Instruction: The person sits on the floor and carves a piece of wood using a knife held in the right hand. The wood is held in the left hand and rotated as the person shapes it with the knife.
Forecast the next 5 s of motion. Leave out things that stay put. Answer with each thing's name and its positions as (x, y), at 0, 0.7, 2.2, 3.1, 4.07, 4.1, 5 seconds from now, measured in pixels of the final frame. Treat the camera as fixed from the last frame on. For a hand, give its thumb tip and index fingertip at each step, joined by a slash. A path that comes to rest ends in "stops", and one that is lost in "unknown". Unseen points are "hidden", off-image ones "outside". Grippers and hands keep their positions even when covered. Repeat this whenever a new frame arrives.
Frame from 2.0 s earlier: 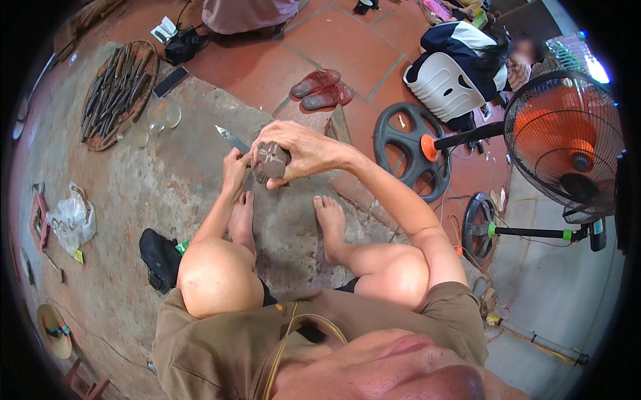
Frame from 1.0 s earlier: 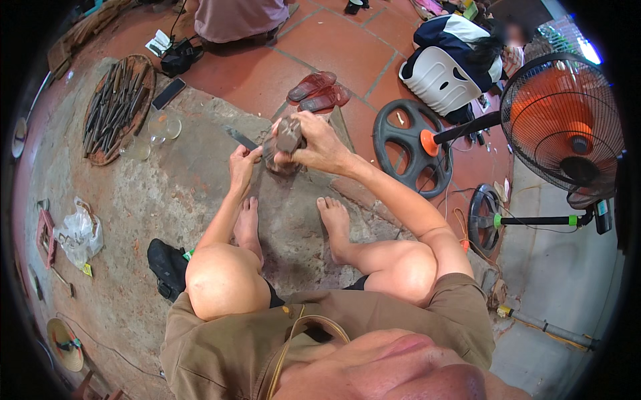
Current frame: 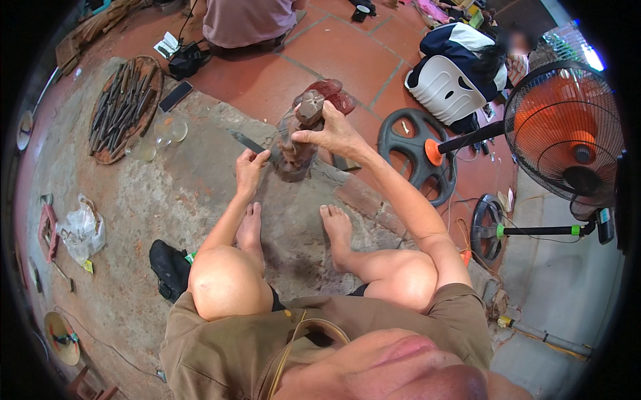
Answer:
flat steel carving knife: (250, 144) (252, 146) (252, 149) (250, 131) (253, 131) (252, 130) (261, 132)
left hand: (267, 151)/(264, 157) (269, 154)/(265, 155) (273, 154)/(269, 149) (268, 138)/(266, 143) (268, 144)/(265, 149) (268, 143)/(265, 147) (278, 145)/(275, 146)

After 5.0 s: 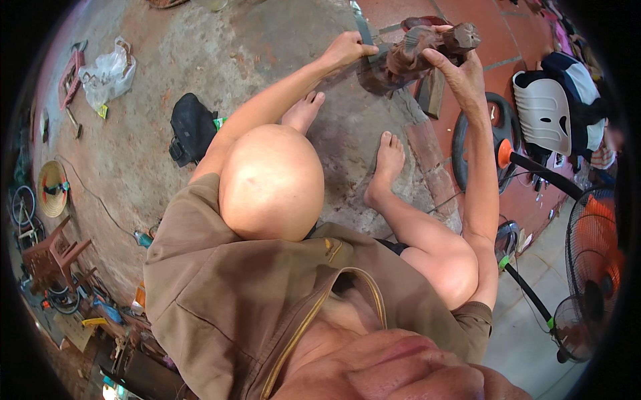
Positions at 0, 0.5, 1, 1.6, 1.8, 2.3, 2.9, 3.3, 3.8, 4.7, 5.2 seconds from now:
dark carved wooden statue: (414, 56) (415, 57) (415, 58) (417, 62) (417, 62) (417, 70) (418, 75) (428, 78) (431, 78) (428, 77) (417, 63)
flat steel carving knife: (363, 27) (366, 28) (364, 29) (363, 33) (368, 24) (376, 36) (367, 38) (376, 37) (378, 41) (350, 29) (327, 35)
left hand: (375, 48)/(370, 48) (377, 46)/(370, 48) (376, 46)/(369, 47) (374, 51)/(369, 50) (378, 38)/(371, 38) (382, 56)/(381, 47) (381, 60)/(382, 47) (387, 53)/(385, 46) (388, 58)/(385, 46) (364, 35)/(363, 37) (347, 48)/(344, 51)
right hand: (426, 52)/(437, 33) (426, 53)/(438, 33) (427, 52)/(436, 33) (435, 65)/(439, 40) (438, 69)/(442, 42) (430, 80)/(434, 52) (437, 93)/(437, 59) (447, 86)/(452, 63) (456, 86)/(457, 65) (458, 83)/(459, 62) (422, 60)/(431, 43)

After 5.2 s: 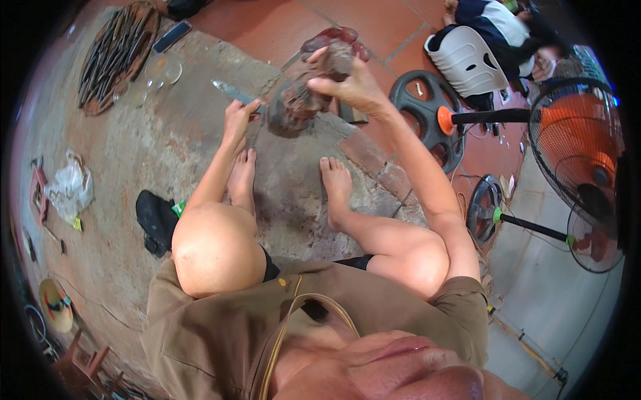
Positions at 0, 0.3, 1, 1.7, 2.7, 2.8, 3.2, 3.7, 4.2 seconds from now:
dark carved wooden statue: (309, 90) (298, 92) (297, 96) (299, 93) (300, 90) (300, 89) (308, 86) (286, 94) (295, 90)
flat steel carving knife: (236, 95) (233, 99) (234, 113) (238, 107) (239, 109) (241, 109) (245, 109) (237, 112) (240, 111)
left hand: (257, 99)/(256, 103) (252, 102)/(252, 105) (250, 115)/(251, 118) (261, 115)/(263, 111) (262, 118)/(264, 108) (262, 118)/(264, 108) (266, 118)/(267, 107) (258, 119)/(257, 111) (262, 119)/(263, 109)
right hand: (311, 85)/(315, 64) (293, 93)/(301, 69) (288, 97)/(304, 67) (291, 100)/(296, 69) (302, 99)/(302, 66) (302, 98)/(301, 65) (305, 96)/(314, 61) (282, 116)/(277, 86) (280, 82)/(294, 49)

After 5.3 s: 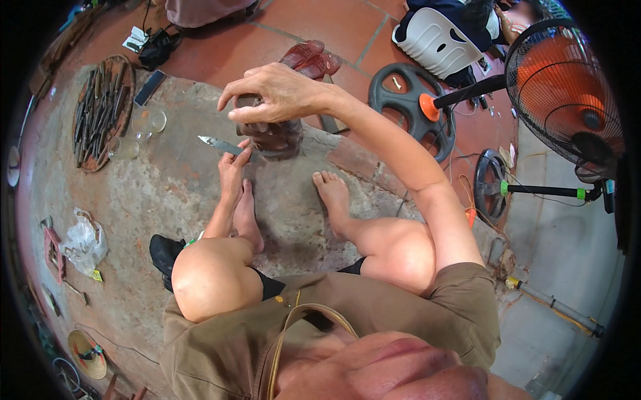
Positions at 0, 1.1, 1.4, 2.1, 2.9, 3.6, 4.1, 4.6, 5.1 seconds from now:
dark carved wooden statue: (268, 126) (282, 122) (285, 125) (283, 117) (272, 118) stops
flat steel carving knife: (222, 146) (222, 143) (226, 138) (241, 119) (238, 113) (247, 109) (240, 112) (237, 112) (243, 103)
left hand: (247, 150)/(247, 141) (243, 142)/(245, 143) (250, 138)/(249, 142) (264, 126)/(262, 122) (252, 113)/(253, 118) (261, 114)/(257, 120) (252, 112)/(255, 117) (249, 110)/(253, 113) (253, 103)/(253, 112)
right hand: (237, 118)/(231, 108) (273, 98)/(270, 88) (296, 81)/(295, 78) (295, 66)/(292, 65) (273, 64)/(275, 63) stops

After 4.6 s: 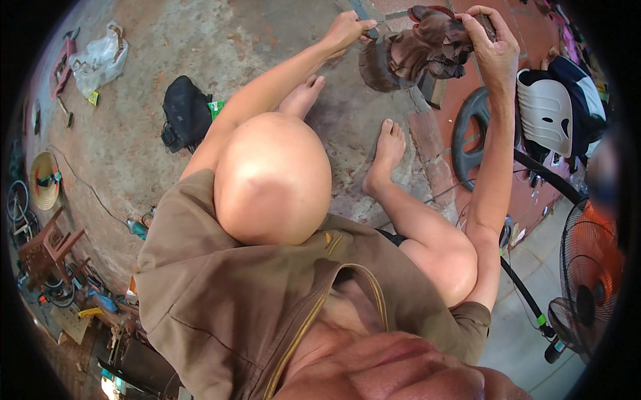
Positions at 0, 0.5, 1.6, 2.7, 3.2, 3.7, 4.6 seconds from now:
flat steel carving knife: (362, 14) (375, 12) (369, 4) (370, 8) (365, 12) (362, 14) (369, 7)
left hand: (376, 21)/(376, 27) (386, 20)/(376, 26) (383, 24)/(380, 27) (382, 27)/(377, 29) (377, 32)/(368, 36) (377, 35)/(373, 36) (380, 28)/(371, 29)

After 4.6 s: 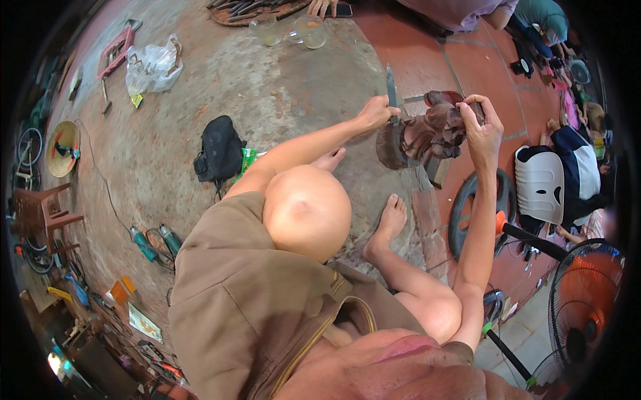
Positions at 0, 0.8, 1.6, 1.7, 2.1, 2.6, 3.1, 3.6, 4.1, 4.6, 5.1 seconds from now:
flat steel carving knife: (392, 91) (391, 94) (387, 88) (386, 90) (393, 90) (393, 95) (389, 102) (386, 96) (383, 88) (380, 87) (375, 85)
left hand: (398, 111)/(391, 112) (399, 112)/(394, 114) (396, 105)/(391, 108) (397, 110)/(393, 112) (399, 109)/(393, 111) (399, 113)/(391, 114) (397, 118)/(388, 120) (396, 109)/(390, 115) (398, 102)/(391, 108) (393, 99)/(389, 102) (388, 99)/(384, 103)

